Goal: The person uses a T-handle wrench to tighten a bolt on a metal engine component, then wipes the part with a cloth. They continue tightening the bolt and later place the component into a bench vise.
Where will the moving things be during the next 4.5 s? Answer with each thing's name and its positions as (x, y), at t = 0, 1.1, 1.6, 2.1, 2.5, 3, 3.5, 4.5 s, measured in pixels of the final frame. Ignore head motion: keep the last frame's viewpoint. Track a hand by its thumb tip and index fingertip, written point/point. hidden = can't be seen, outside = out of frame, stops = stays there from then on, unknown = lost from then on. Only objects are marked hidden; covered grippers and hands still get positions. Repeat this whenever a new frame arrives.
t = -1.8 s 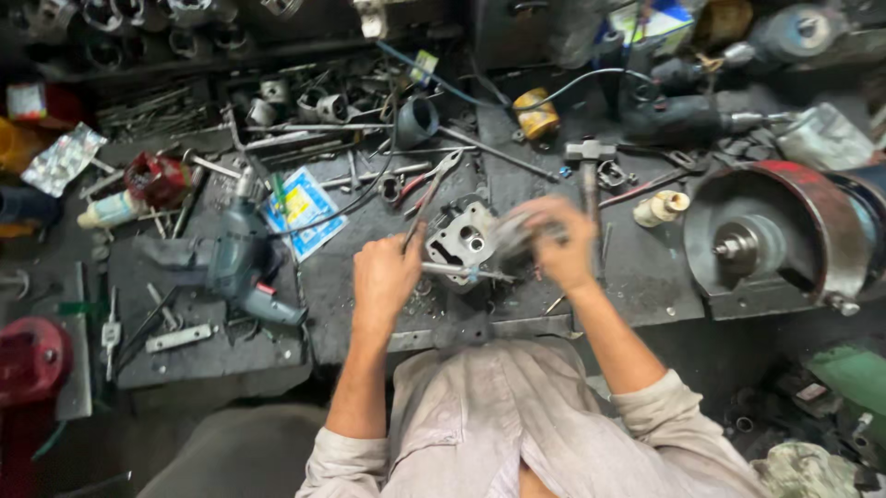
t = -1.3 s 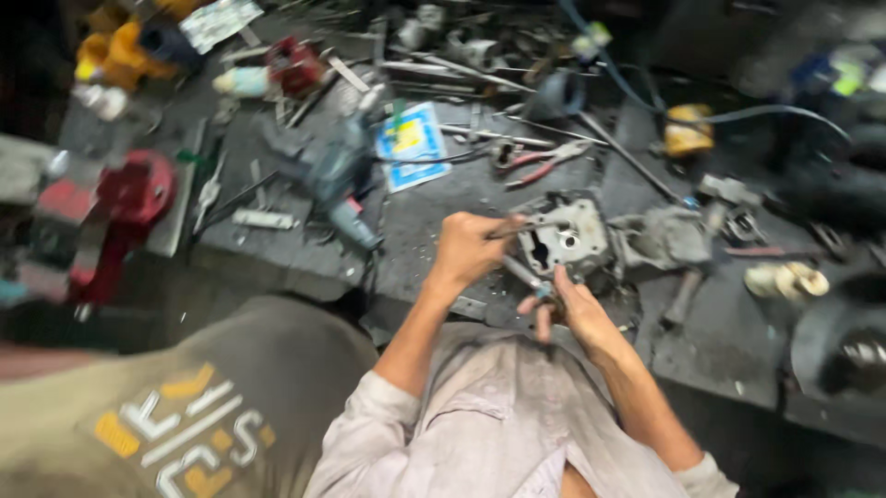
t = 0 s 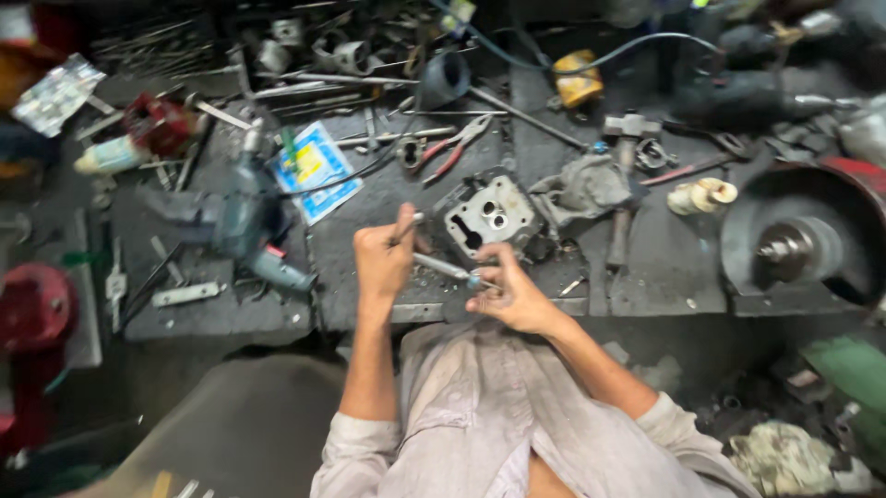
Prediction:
steel T-handle wrench: (438, 266) (438, 262) (438, 261) (442, 265) (431, 260) (396, 238) (418, 243) (421, 253)
small blue cutter head: (473, 281) (477, 273) (481, 268) (551, 191) (598, 137) hidden hidden (598, 148)
left hand: (412, 208)/(423, 239) (410, 210)/(425, 240) (404, 212)/(425, 241) (410, 218)/(427, 243) (396, 222)/(419, 244) (353, 235)/(396, 231) (428, 249)/(424, 234) (431, 256)/(427, 241)
right hand: (473, 294)/(478, 268) (480, 281)/(465, 271) (482, 286)/(490, 258) (485, 276)/(477, 278) (589, 142)/(599, 129) (551, 104)/(548, 87) (550, 121)/(560, 120) (538, 170)/(551, 155)

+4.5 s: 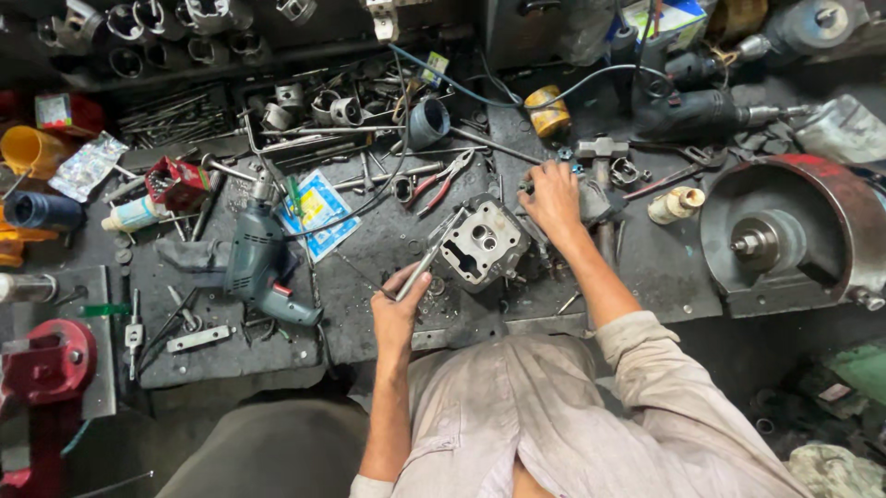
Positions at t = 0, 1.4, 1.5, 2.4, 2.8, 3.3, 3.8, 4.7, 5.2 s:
steel T-handle wrench: (417, 274) (445, 264) (445, 267) (447, 270) (446, 279) (448, 273) (441, 268) (442, 261) (441, 254)
small steel cutter head: hidden (481, 261) (480, 266) (488, 274) (482, 284) (488, 280) (481, 272) (482, 265) (483, 252)
left hand: (426, 275)/(422, 263) (423, 235)/(447, 259) (423, 234)/(447, 260) (420, 234)/(445, 262) (426, 240)/(444, 272) (420, 234)/(442, 263) (411, 231)/(437, 259) (418, 224)/(444, 252) (409, 224)/(445, 241)
right hand: (521, 192)/(531, 177) (491, 274)/(489, 251) (496, 280)/(492, 261) (497, 266)/(486, 281) (493, 298)/(485, 276) (506, 260)/(502, 311) (503, 254)/(492, 305) (499, 245)/(499, 294) (502, 260)/(482, 288)

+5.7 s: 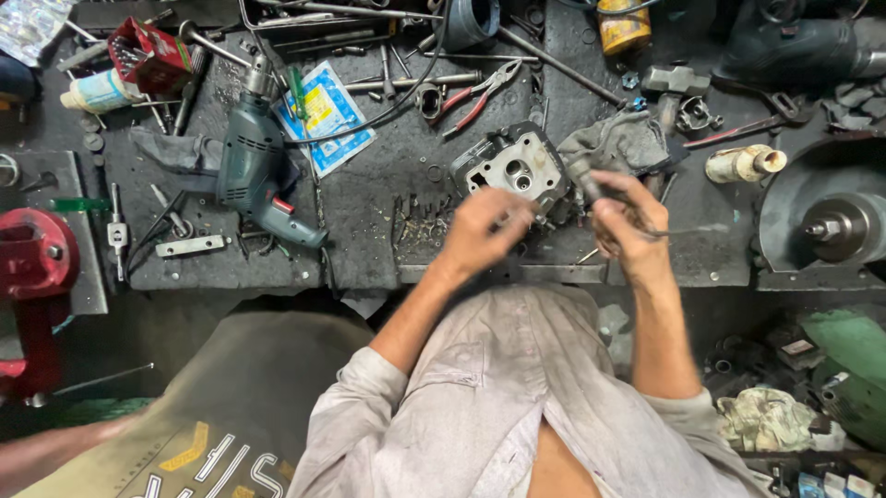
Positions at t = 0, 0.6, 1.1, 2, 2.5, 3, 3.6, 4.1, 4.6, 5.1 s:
steel T-handle wrench: (604, 201) (531, 204) (517, 184) (533, 185) (532, 187) (530, 184) (518, 165) (541, 203) (524, 180) (511, 161)
small steel cutter head: (579, 169) (521, 177) (505, 160) (512, 158) (512, 163) (511, 159) hidden hidden (511, 159) (496, 142)
left hand: (528, 218)/(531, 208) (485, 152)/(494, 148) (479, 153)/(488, 139) (488, 151)/(494, 137) (486, 148)/(494, 140) (493, 227)/(484, 243) (488, 137)/(486, 99) (615, 127)/(599, 112) (464, 214)/(462, 226) (509, 124)/(504, 95)
right hand: (597, 203)/(596, 172) (537, 213)/(540, 189) (522, 197)/(512, 178) (539, 181)/(514, 189) (594, 194)/(575, 171) (539, 215)/(543, 191) (525, 196)/(528, 189) (564, 195)/(554, 189) (519, 203)/(532, 180) (510, 182)/(512, 168)

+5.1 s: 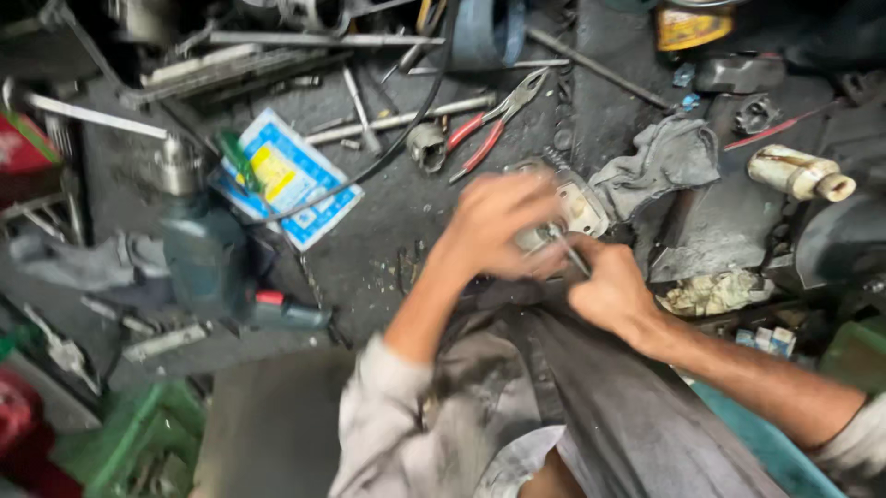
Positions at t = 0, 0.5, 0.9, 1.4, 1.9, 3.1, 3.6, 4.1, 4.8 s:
steel T-handle wrench: (568, 249) (587, 272) (583, 267) (572, 250) (586, 271) (597, 269) (586, 281) (567, 267) (578, 275)
small steel cutter head: (550, 230) (558, 236) (565, 242) (557, 228) hidden hidden (565, 255) (547, 240) hidden
left hand: (576, 231)/(571, 199) (702, 235)/(643, 217) (519, 338)/(505, 353) (561, 279)/(552, 242) (688, 216)/(640, 201) (672, 242)/(652, 220) (585, 337)/(560, 330) (489, 349)/(510, 330) (776, 204)/(750, 180)
right hand: (564, 264)/(563, 242) (667, 270)/(652, 238) (585, 311)/(594, 257) (586, 293)/(579, 249) (639, 287)/(615, 254) (587, 251)/(585, 253) (677, 304)/(704, 256) (566, 302)/(573, 245) (599, 272)/(589, 258)

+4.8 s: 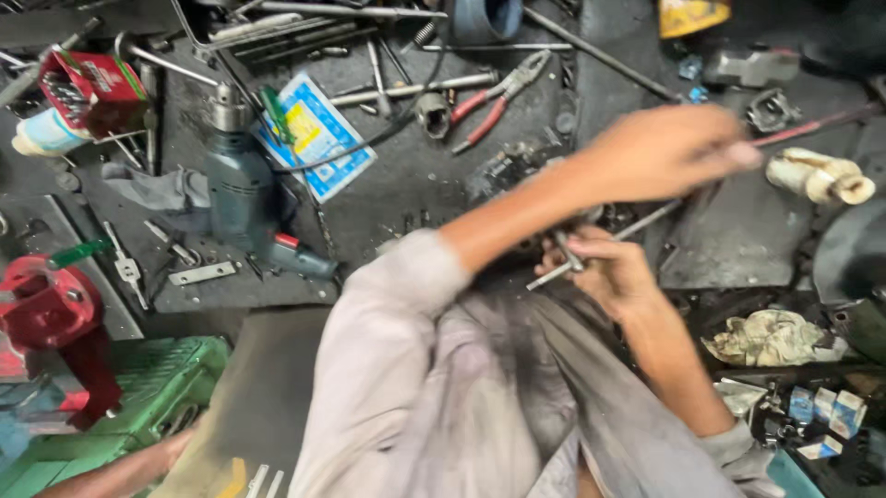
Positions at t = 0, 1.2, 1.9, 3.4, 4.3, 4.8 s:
left hand: (741, 170)/(727, 154) (763, 200)/(731, 190) (520, 288)/(513, 288) (538, 294)/(518, 291) (692, 254)/(694, 242) (572, 288)/(546, 285)
right hand: (584, 245)/(579, 234) (579, 250)/(573, 254) (618, 288)/(613, 228) (591, 287)/(590, 231) (571, 233)/(565, 237) (639, 272)/(668, 216)

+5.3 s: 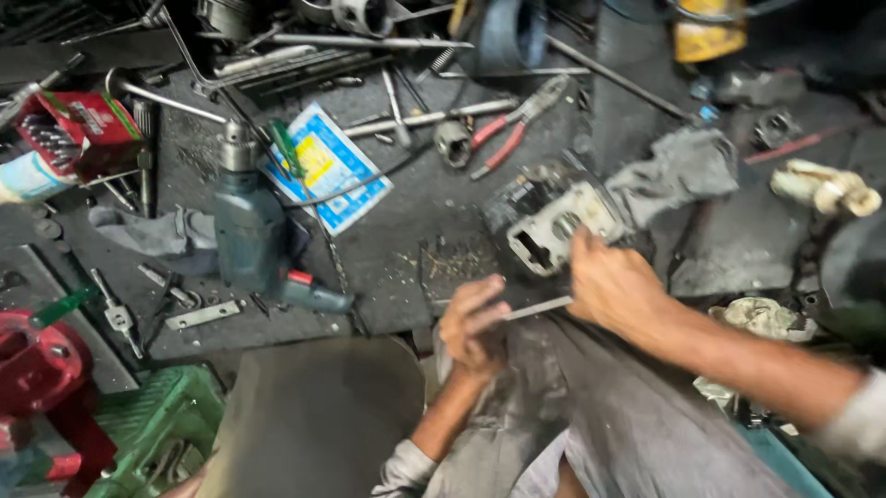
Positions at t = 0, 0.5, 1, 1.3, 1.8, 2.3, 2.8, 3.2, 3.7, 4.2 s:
steel T-handle wrench: (581, 253) (604, 276) (600, 272) (590, 274) (583, 230) (595, 248) (595, 257) (599, 281) (585, 266) (569, 246)
metal engine cylinder head: (556, 221) (556, 221) (556, 221) (556, 221) (556, 221) (544, 175) (560, 230) stops
small steel cutter head: (566, 225) (574, 235) (582, 245) (574, 245) (567, 209) (569, 225) (572, 240) (578, 259) (568, 243) (558, 230)
left hand: (482, 339)/(513, 305) (779, 253)/(758, 234) (608, 307)/(575, 299) (515, 317)/(512, 318) (569, 245)/(567, 234) (798, 165)/(784, 150) (554, 235)/(561, 213) (584, 296)/(576, 285) (543, 341)/(539, 356) (551, 280)/(557, 273)
right hand: (582, 290)/(589, 228) (602, 257)/(599, 263) (722, 275)/(746, 228) (586, 308)/(596, 250) (599, 280)/(602, 224) (587, 214)/(582, 216) (578, 274)/(570, 234) (700, 292)/(747, 249) (592, 282)/(590, 237) (591, 304)/(579, 261)

